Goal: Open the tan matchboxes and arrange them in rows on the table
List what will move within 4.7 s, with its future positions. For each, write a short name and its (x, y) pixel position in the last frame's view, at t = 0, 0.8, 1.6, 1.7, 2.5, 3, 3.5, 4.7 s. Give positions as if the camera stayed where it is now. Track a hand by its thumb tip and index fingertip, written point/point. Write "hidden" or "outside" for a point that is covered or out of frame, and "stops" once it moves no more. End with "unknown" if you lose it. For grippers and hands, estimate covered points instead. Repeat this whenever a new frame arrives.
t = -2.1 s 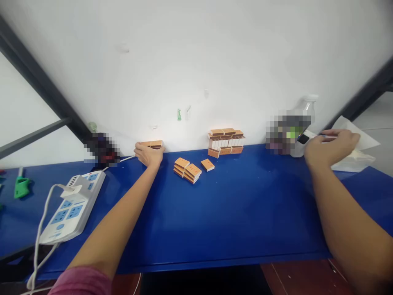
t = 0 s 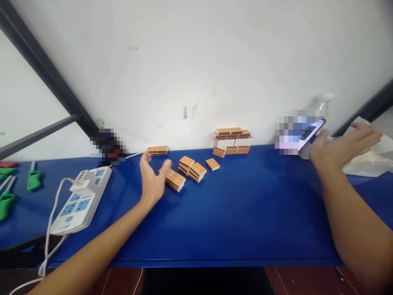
stack of tan matchboxes: (175, 179) (175, 179) (175, 179) (175, 179) (175, 179) (175, 179) (173, 175) (188, 185)
stack of tan matchboxes: (158, 151) (158, 149) (158, 149) (158, 149) (147, 174) (166, 190) (170, 190) (190, 202)
left hand: (169, 163)/(149, 151) (169, 151)/(147, 145) (167, 152)/(150, 145) (167, 152)/(149, 145) (157, 178)/(136, 163) (177, 199)/(156, 174) (155, 153)/(169, 156) (157, 176)/(158, 167)

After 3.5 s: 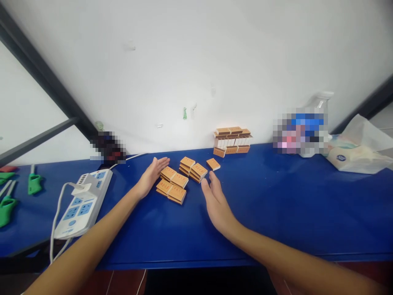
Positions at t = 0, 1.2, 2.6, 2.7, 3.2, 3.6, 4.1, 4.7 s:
stack of tan matchboxes: (174, 177) (189, 186) (190, 182) (189, 182) (189, 183) (185, 183) stops
stack of tan matchboxes: (171, 192) (192, 204) (191, 196) (190, 196) (190, 195) (187, 195) stops
left hand: (155, 156)/(170, 158) (159, 179)/(159, 169) (170, 170)/(175, 164) (169, 170)/(174, 164) (175, 171)/(181, 168) (169, 156)/(171, 160) (176, 163)/(174, 171) (176, 163)/(174, 171)
right hand: (204, 176)/(209, 169) (208, 161)/(201, 158) (207, 166)/(201, 164) (206, 163)/(199, 163) (201, 167)/(194, 168) (219, 151)/(221, 153) (219, 152)/(222, 152) (211, 158)/(218, 157)

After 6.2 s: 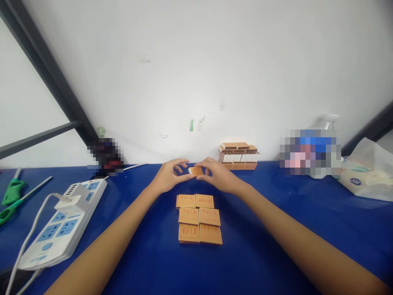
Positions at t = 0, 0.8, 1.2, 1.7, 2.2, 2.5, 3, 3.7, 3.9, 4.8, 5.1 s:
tan matchbox: (196, 171) (195, 170) (195, 169) (195, 170) (196, 176) (198, 175) (195, 172) (211, 176) stops
white tray of matches: hidden hidden hidden (188, 171) (189, 175) (191, 174) (188, 172) (182, 167) (182, 166) (173, 175) (172, 178)
left hand: (193, 177)/(191, 164) (191, 177)/(190, 168) (191, 175)/(189, 166) (194, 176)/(191, 166) (187, 174)/(193, 164) (195, 182)/(195, 166) (194, 180)/(192, 167) (182, 171)/(181, 164) (180, 170)/(181, 162) (172, 180)/(172, 174) (178, 179)/(178, 171)
right hand: (198, 178)/(195, 169) (200, 172)/(201, 163) (206, 162)/(205, 167) (201, 167)/(203, 171) (198, 170)/(199, 174) (200, 169)/(204, 169) (199, 169)/(202, 176) (217, 169)/(220, 170) (211, 172)/(213, 173) (191, 173)/(191, 170) (207, 205)/(207, 197)

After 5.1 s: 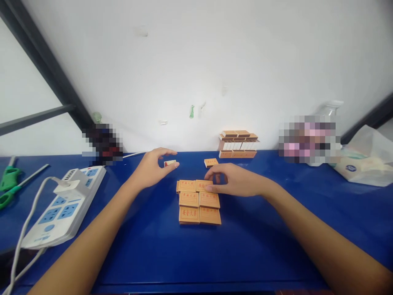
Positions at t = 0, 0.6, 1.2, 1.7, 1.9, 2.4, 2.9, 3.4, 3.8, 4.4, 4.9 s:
tan matchbox: (204, 185) (203, 172) (189, 166) (193, 173) (205, 162) (212, 160) stops
tan matchbox: (209, 200) (209, 200) (209, 200) (209, 200) (209, 200) (209, 200) (209, 200) (209, 200) (209, 200) (200, 173) (192, 165)
white tray of matches: hidden hidden hidden (184, 176) (190, 167) (181, 159) (184, 164) stops
left hand: (178, 165)/(177, 157) (198, 183)/(198, 164) (193, 174)/(190, 163) (199, 180)/(196, 166) (193, 173)/(189, 161) (181, 163)/(179, 156) (184, 168)/(182, 159) (188, 173)/(188, 171) (191, 185)/(191, 181) (198, 182)/(198, 167) (191, 171)/(189, 162)
right hand: (206, 189)/(206, 182) (202, 163)/(206, 171) (208, 156)/(208, 163) (199, 167)/(205, 176) (208, 157)/(215, 166) (215, 157)/(221, 159) (209, 158)/(213, 162) (195, 185)/(192, 180) (211, 211)/(209, 194) (201, 183)/(197, 169) (205, 165)/(205, 161)

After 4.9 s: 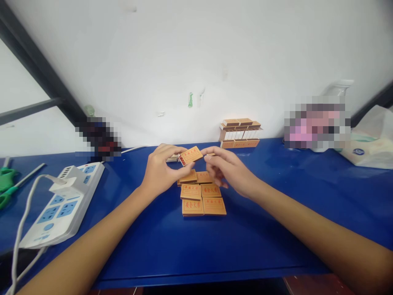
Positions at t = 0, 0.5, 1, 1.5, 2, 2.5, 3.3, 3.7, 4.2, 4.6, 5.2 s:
tan matchbox: (192, 156) (195, 158) (210, 157) hidden hidden hidden (211, 154) stops
white tray of matches: (182, 161) (185, 163) (188, 153) (190, 156) (196, 160) (195, 164) (188, 155) (193, 163) (197, 163) (197, 149) (193, 154)
wooden matchstick: hidden hidden hidden hidden hidden (201, 186) (201, 188) (202, 162) hidden hidden hidden
left hand: (191, 162)/(189, 152) (196, 168)/(194, 154) (188, 161)/(186, 151) (189, 163)/(188, 152) (191, 164)/(191, 151) (193, 169)/(194, 157) (187, 161)/(186, 152) (193, 169)/(193, 157) (195, 172)/(195, 158) (178, 160)/(173, 148) (173, 160)/(168, 155)
right hand: (206, 154)/(205, 151) (202, 152)/(208, 161) (214, 154)/(225, 160) (206, 165)/(207, 157) (202, 168)/(197, 158) (200, 170)/(196, 161) (207, 189)/(214, 194) (213, 164)/(216, 167) (202, 170)/(197, 158) (198, 155)/(197, 149) (195, 156)/(193, 150)

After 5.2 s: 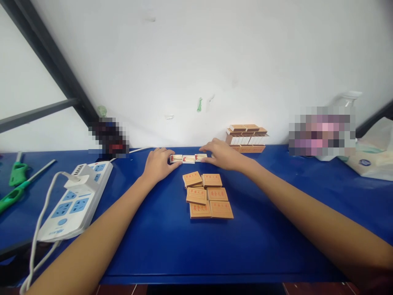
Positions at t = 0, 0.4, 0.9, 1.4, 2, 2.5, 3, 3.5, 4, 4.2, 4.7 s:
tan matchbox: (212, 179) (213, 179) (208, 164) (208, 162) (212, 165) (222, 155) (222, 154) (225, 155) stops
tan matchbox: (192, 179) (192, 179) (192, 179) (192, 179) (192, 179) (192, 179) (196, 180) (193, 178) (199, 171) (204, 170) (201, 163)
left hand: (181, 162)/(176, 157) (187, 153)/(181, 150) (208, 173)/(205, 159) (206, 170)/(202, 157) (208, 176)/(203, 154) (201, 169)/(199, 165) (203, 171)/(201, 165) (200, 186)/(195, 179) (203, 177)/(201, 174) (208, 178)/(206, 170) (201, 170)/(198, 159)
right hand: (202, 160)/(200, 153) (215, 187)/(214, 178) (214, 168)/(212, 153) (216, 157)/(216, 165) (216, 170)/(209, 156) (226, 159)/(220, 148) (219, 162)/(216, 150) (222, 166)/(220, 145) (207, 178)/(204, 163) (206, 180)/(203, 166) (216, 157)/(217, 166)

